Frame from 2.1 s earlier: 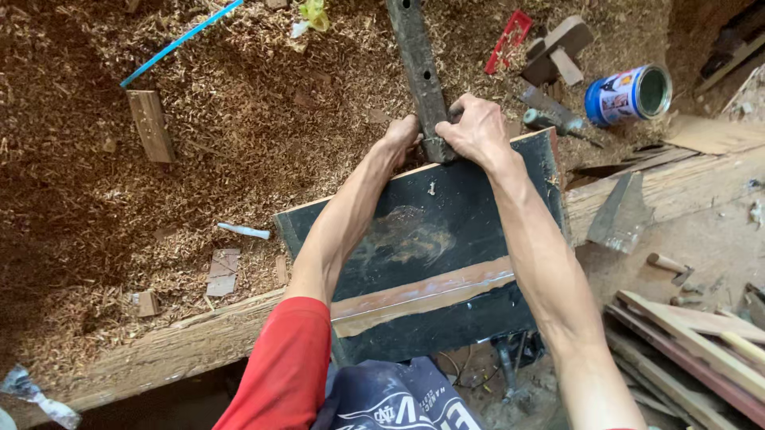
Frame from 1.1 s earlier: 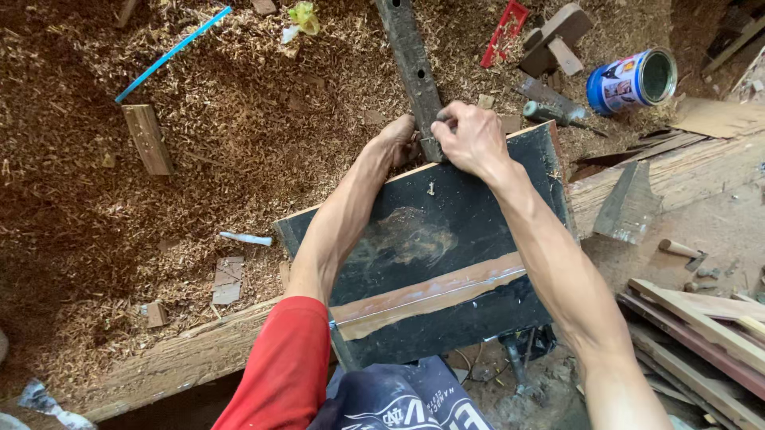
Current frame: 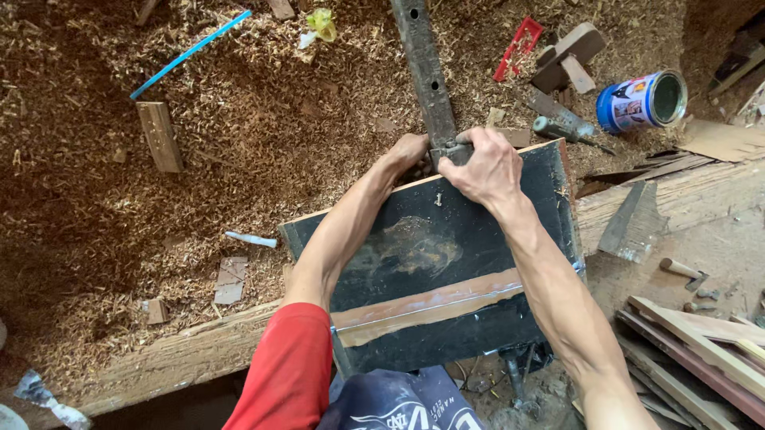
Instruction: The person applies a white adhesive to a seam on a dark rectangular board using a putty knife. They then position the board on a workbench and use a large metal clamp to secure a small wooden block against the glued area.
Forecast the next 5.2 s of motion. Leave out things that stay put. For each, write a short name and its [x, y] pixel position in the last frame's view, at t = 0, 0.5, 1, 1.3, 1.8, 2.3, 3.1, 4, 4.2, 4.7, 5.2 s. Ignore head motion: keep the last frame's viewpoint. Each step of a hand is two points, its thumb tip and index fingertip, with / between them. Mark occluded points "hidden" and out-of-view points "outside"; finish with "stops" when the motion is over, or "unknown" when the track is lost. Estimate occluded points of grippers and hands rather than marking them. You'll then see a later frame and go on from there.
dark rectangular board: [430, 259] [430, 259] [430, 259] [422, 253] [380, 271] [396, 290] [396, 290] [396, 290] [396, 290] [396, 290] [405, 317]
metal clamp pin: [461, 139] hidden hidden hidden hidden [446, 128] [586, 51] [441, 42] [435, 36] hidden hidden
sliding metal clamp jaw: [449, 155] [448, 151] [436, 140] [431, 138] [432, 144] [428, 146] [434, 125] [417, 89] [414, 80] [429, 97] hidden
left hand: [436, 128]/[433, 161] [444, 127]/[445, 147] [422, 118]/[429, 143] [425, 118]/[421, 147] [416, 127]/[428, 145] [411, 117]/[426, 137] [434, 130]/[427, 111] [429, 96]/[425, 85] [428, 94]/[425, 80] [432, 94]/[422, 79] [268, 240]/[241, 235]
right hand: [446, 160]/[463, 142] [442, 157]/[465, 133] [475, 169]/[520, 135] [540, 197]/[540, 215] [483, 228]/[487, 234] [439, 131]/[444, 131] [584, 50]/[576, 45] [435, 35]/[440, 36] [428, 42]/[435, 37] [443, 106]/[471, 82] [511, 272]/[508, 271]

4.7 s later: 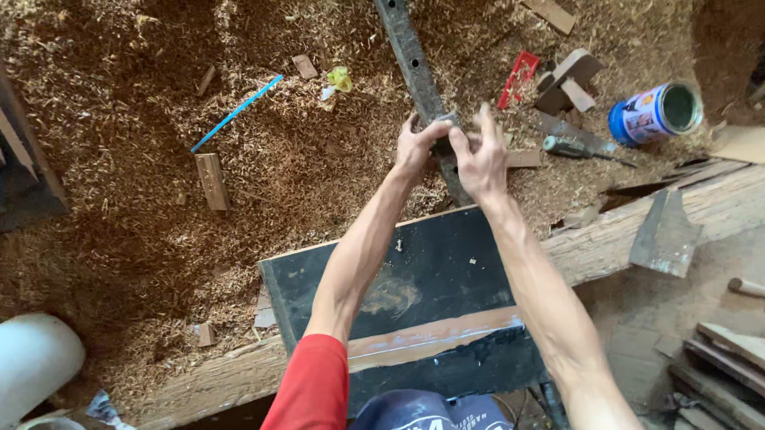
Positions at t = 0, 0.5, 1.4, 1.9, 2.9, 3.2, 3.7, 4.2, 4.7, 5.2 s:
dark rectangular board: [404, 308] [423, 328] [463, 347] [432, 259] [426, 270] [451, 275] [480, 270] [471, 281] [473, 321] [446, 315]
metal clamp screw with handle: [555, 408] [555, 408] [555, 408] [555, 408] outside outside outside outside outside outside
left hand: [445, 124]/[437, 113] [303, 268]/[280, 265] [321, 318]/[321, 321] [330, 294]/[328, 300] [357, 276]/[349, 275] [361, 271]/[357, 267] [364, 272]/[358, 269] [369, 271]/[362, 268] [383, 276]/[373, 272] [383, 278]/[374, 273]
right hand: [455, 134]/[482, 110] [546, 295]/[544, 294] [580, 274]/[577, 286] [607, 393]/[601, 386] [499, 390]/[502, 387] outside [479, 425]/[444, 425] [503, 419]/[477, 405] [534, 399]/[499, 388] [533, 411]/[519, 400]

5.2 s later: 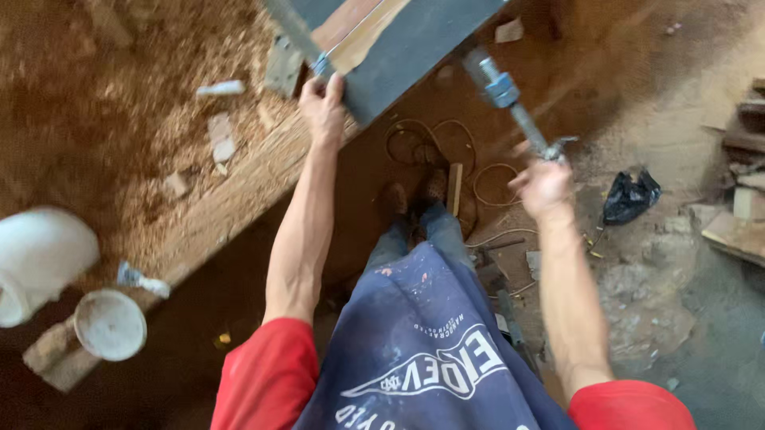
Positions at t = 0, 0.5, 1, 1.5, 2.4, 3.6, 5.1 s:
dark rectangular board: [371, 30] outside outside outside outside outside outside
metal clamp screw with handle: [540, 143] [564, 134] [531, 137] [510, 130] [504, 129] [512, 116] [493, 105]
left hand: [338, 74]/[331, 78] [337, 72]/[333, 77] [321, 69]/[315, 74] [318, 80]/[309, 71] [352, 110]/[326, 66] [325, 67]/[325, 81] [278, 75]/[276, 82]
right hand: [543, 145]/[527, 144] [550, 146]/[532, 133] [501, 183]/[496, 152] [464, 203]/[446, 187] [474, 168]/[468, 141] [464, 181]/[454, 160] [582, 107]/[581, 71]

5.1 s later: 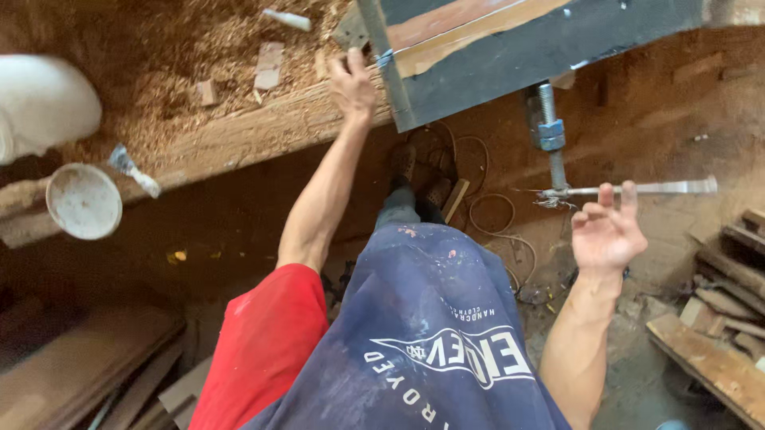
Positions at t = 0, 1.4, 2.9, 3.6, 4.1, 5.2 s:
metal clamp screw with handle: [562, 186] [576, 198] [572, 156] [572, 156] [572, 156] [527, 175]
small wooden block with holes: [351, 30] [323, 83] [517, 102] [530, 81] [539, 61] [530, 55]
left hand: [359, 52]/[351, 57] [339, 132]/[302, 135] [460, 123]/[475, 113] [479, 119]/[489, 82] [499, 118]/[490, 97] [489, 81]/[497, 57]
right hand: [612, 217]/[626, 187] [504, 213]/[501, 203] [573, 158]/[569, 151] [576, 58]/[573, 68] [533, 90]/[551, 62] [499, 194]/[523, 175]

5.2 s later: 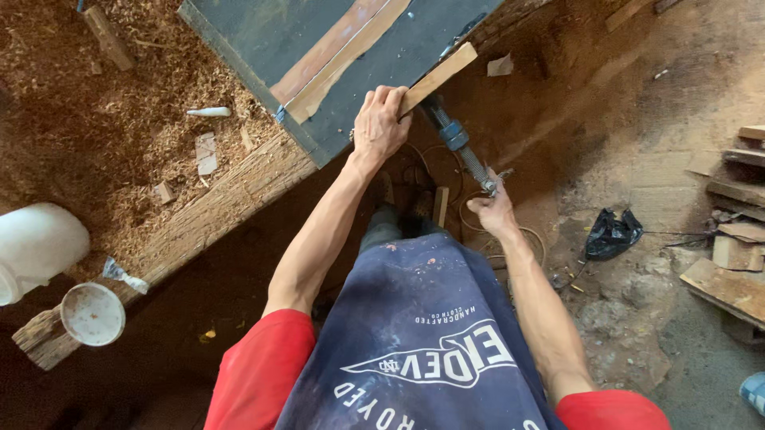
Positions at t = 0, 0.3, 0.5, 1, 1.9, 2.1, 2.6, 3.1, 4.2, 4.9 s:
metal clamp screw with handle: [485, 182] [485, 179] [483, 180] [481, 185] [481, 188] [490, 194] [487, 194] [521, 215] [500, 181] [502, 198]
small wooden block with holes: [430, 81] [431, 80] [432, 81] [433, 81] [436, 87] [437, 86] [443, 89] [450, 104] [449, 82] [452, 90]
left hand: [408, 114]/[404, 91] [407, 114]/[403, 91] [407, 112]/[403, 90] [408, 112]/[404, 91] [407, 119]/[407, 100] [405, 119]/[408, 102] [413, 128]/[413, 101] [420, 142]/[421, 117] [417, 125]/[420, 96] [423, 132]/[425, 102]
right hand: [473, 202]/[490, 174] [445, 191]/[454, 178] [453, 217]/[446, 210] [445, 216]/[437, 193] [436, 242]/[428, 223] [523, 238]/[522, 198] [429, 232]/[425, 207] [461, 285]/[485, 236] [577, 135]/[564, 142] [538, 150]/[546, 143]

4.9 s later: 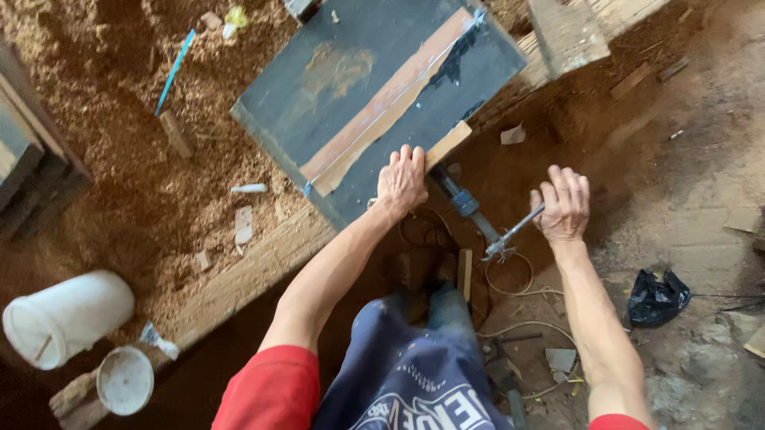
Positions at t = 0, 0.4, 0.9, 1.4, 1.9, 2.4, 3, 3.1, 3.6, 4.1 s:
metal clamp screw with handle: [495, 241] [502, 249] [511, 246] [500, 240] [483, 248] [496, 260] [489, 272] [490, 271] [495, 273] [518, 266]
small wooden block with holes: [441, 148] [445, 158] [461, 155] [471, 148] [468, 143] [471, 149] [455, 165] [460, 164] [470, 157] [476, 156]
left hand: [420, 187]/[417, 161] [428, 182]/[424, 163] [427, 184]/[428, 164] [423, 183]/[424, 161] [426, 193]/[424, 166] [430, 206]/[427, 179] [421, 220]/[421, 191] [423, 219]/[422, 191] [429, 215]/[425, 187] [509, 248]/[485, 240]
right hand: [539, 192]/[546, 185] [540, 187]/[544, 193] [493, 214]/[488, 213] [439, 262]/[442, 272] [439, 295]/[450, 286] [420, 325]/[442, 311] [446, 324]/[441, 320] [454, 326]/[448, 321] [548, 284]/[530, 287] [563, 272]/[567, 272]

